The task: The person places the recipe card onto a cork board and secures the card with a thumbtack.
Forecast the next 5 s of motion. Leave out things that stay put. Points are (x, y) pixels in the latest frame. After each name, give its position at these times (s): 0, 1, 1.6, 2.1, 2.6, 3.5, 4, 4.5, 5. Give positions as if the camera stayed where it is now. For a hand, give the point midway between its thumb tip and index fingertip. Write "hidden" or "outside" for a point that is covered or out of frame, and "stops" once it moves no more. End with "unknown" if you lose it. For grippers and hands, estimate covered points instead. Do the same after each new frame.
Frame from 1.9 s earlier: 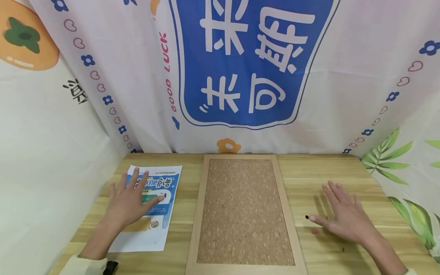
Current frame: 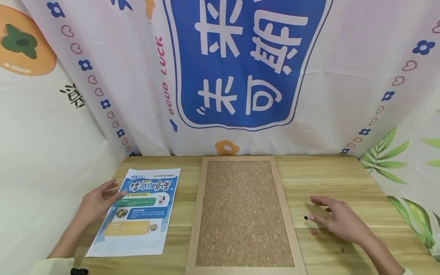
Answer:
printed recipe card: (139, 209) (138, 209) (141, 211) (141, 211) (142, 209) (142, 197) (146, 192) (164, 191) (184, 195)
black thumbtack: (306, 218) (306, 218) (305, 218) (307, 219) (306, 214) (304, 207) (303, 205) (302, 204) (300, 202)
left hand: (115, 185) (110, 193) (111, 199) (111, 199) (112, 198) (108, 187) (112, 182) (130, 180) (152, 181)
right hand: (302, 206) (299, 217) (297, 217) (298, 219) (298, 214) (298, 207) (297, 205) (295, 203) (294, 202)

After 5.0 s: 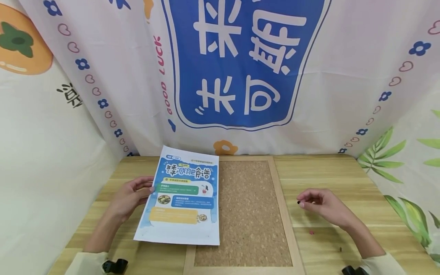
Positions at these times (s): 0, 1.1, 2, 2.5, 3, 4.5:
printed recipe card: (183, 195) (214, 200) (232, 204) (238, 204) stops
black thumbtack: (298, 202) (291, 200) (285, 202) (280, 204) (279, 205) (257, 208)
left hand: (150, 182) (181, 184) (199, 186) (205, 187) (204, 189) (207, 190)
right hand: (293, 202) (286, 200) (279, 201) (276, 203) (274, 205) (251, 207)

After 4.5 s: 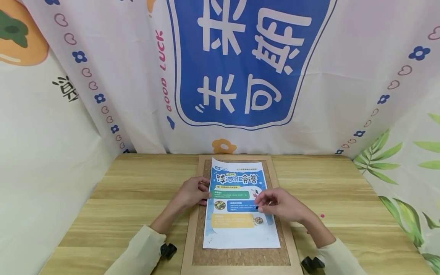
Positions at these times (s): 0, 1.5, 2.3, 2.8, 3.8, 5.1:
black thumbtack: (256, 208) (243, 185) (235, 175) (232, 171) (225, 166) (219, 165)
right hand: (251, 207) (237, 183) (229, 173) (226, 169) (219, 165) (213, 164)

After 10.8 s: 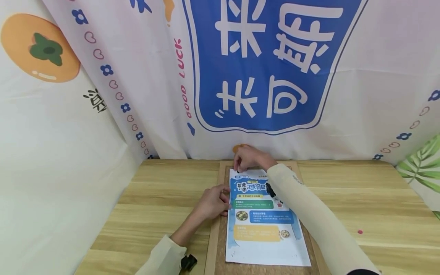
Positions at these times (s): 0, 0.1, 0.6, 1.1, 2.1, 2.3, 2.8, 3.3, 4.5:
right hand: (231, 170) (231, 170) (231, 170) (235, 168) (259, 178) (266, 181) (288, 187) (309, 198) (347, 222)

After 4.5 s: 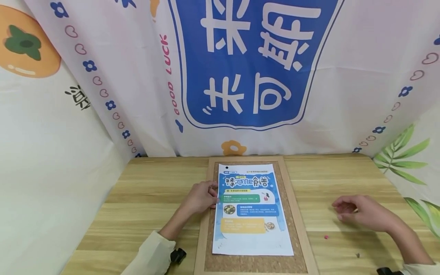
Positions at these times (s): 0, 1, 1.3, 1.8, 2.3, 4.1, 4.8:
pink thumbtack: hidden (340, 222) (340, 222) (340, 221) (337, 217) (297, 189) (289, 184)
right hand: (328, 212) (332, 221) (331, 220) (331, 220) (328, 218) (290, 190) (282, 184)

